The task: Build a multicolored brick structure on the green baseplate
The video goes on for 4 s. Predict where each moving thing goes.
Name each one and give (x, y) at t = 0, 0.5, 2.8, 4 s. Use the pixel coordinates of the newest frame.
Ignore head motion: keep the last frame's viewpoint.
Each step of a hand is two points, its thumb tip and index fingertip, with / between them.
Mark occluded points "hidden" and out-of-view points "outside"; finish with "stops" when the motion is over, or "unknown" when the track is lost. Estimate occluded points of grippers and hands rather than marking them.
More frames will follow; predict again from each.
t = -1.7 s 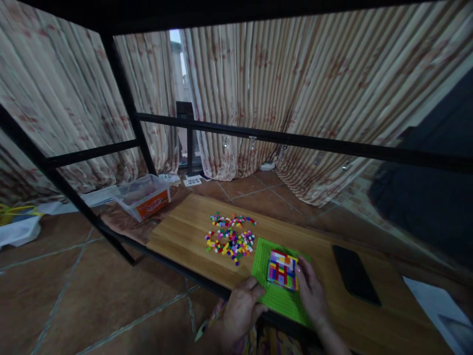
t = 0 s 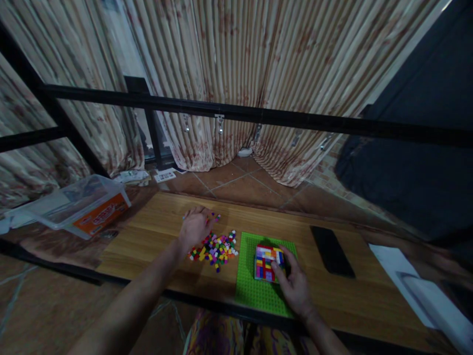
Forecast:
pile of loose multicolored bricks: (214, 247) (207, 239) (203, 234) (199, 236)
left hand: (214, 218)/(212, 215) (227, 217)/(224, 215) (216, 244)/(196, 228) (242, 293)/(237, 290)

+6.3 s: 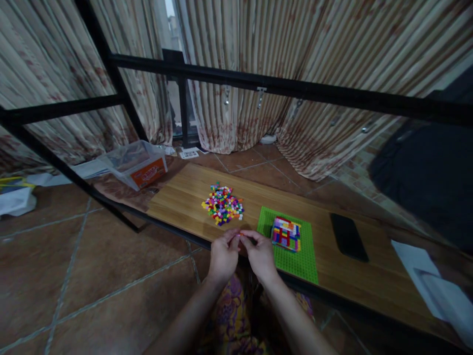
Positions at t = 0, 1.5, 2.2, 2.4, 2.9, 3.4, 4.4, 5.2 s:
left hand: (238, 236)/(240, 229) (219, 224)/(224, 223) (226, 218)/(229, 216) (228, 220)/(231, 219) (225, 216)/(224, 210) (224, 217)/(225, 211) (228, 221)/(232, 220) (228, 220)/(232, 214)
right hand: (239, 235)/(237, 233) (225, 213)/(221, 210) (230, 219)/(227, 221) (231, 220)/(228, 221) (231, 205)/(229, 205) (222, 201)/(219, 200) (232, 220)/(228, 218) (236, 220)/(231, 216)

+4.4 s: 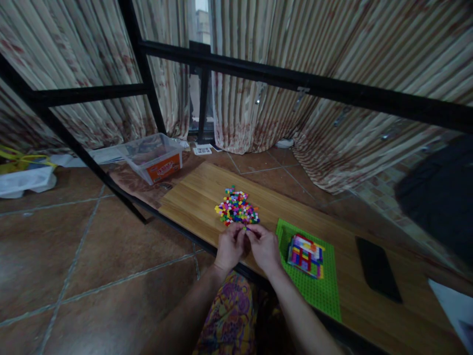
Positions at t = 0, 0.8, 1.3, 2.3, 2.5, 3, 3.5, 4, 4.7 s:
small lime green brick: hidden (246, 228) (259, 231) (322, 249) (323, 249) (322, 248) hidden hidden hidden
left hand: (245, 231)/(248, 230) (245, 231)/(249, 224) (250, 233)/(250, 223) (253, 234)/(249, 226) (252, 234)/(249, 226) (251, 234)/(251, 226) (251, 234)/(250, 227) (251, 235)/(252, 228) (262, 229)/(263, 229)
right hand: (248, 231)/(244, 228) (254, 232)/(248, 226) (263, 236)/(257, 233) (323, 249)/(321, 251) (325, 249)/(320, 251) (327, 247)/(321, 252) unknown

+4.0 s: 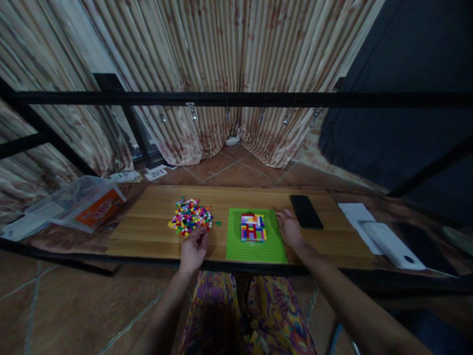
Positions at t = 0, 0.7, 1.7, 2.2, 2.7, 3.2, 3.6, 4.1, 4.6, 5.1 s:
small dark green brick: (218, 223) (218, 223) (222, 222) (225, 223) (244, 222) (251, 220) (255, 223) hidden hidden hidden
left hand: (206, 235)/(207, 229) (217, 225)/(219, 225) (222, 226)/(223, 224) (226, 226)/(228, 224) (245, 225)/(245, 222) (250, 224)/(254, 223) (254, 223)/(257, 223) (255, 223)/(253, 213) (255, 223)/(255, 216) (217, 235)/(218, 231)

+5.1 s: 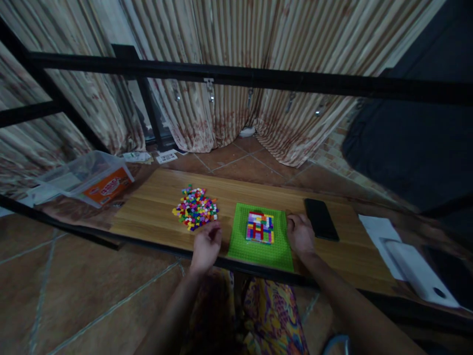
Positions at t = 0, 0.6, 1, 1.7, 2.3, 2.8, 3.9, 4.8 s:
left hand: (220, 230)/(222, 225) (217, 224)/(216, 221) (212, 224)/(214, 222) (234, 226)/(240, 222) (252, 220)/(256, 219) (253, 219)/(256, 221) (255, 215)/(256, 212) (202, 223)/(202, 219)

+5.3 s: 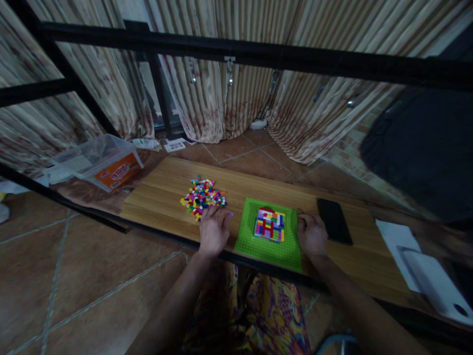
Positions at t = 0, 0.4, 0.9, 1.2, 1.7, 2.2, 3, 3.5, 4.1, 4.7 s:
small purple brick: (231, 214) (264, 216) (269, 217) (266, 217) hidden hidden hidden hidden hidden hidden
left hand: (229, 215)/(231, 214) (263, 218)/(266, 218) (267, 218)/(269, 218) (267, 219)/(268, 217) (268, 213)/(266, 206) (269, 214)/(267, 207) (242, 225)/(247, 223) (241, 245)/(249, 242) (234, 247)/(245, 244) (204, 202)/(207, 195)

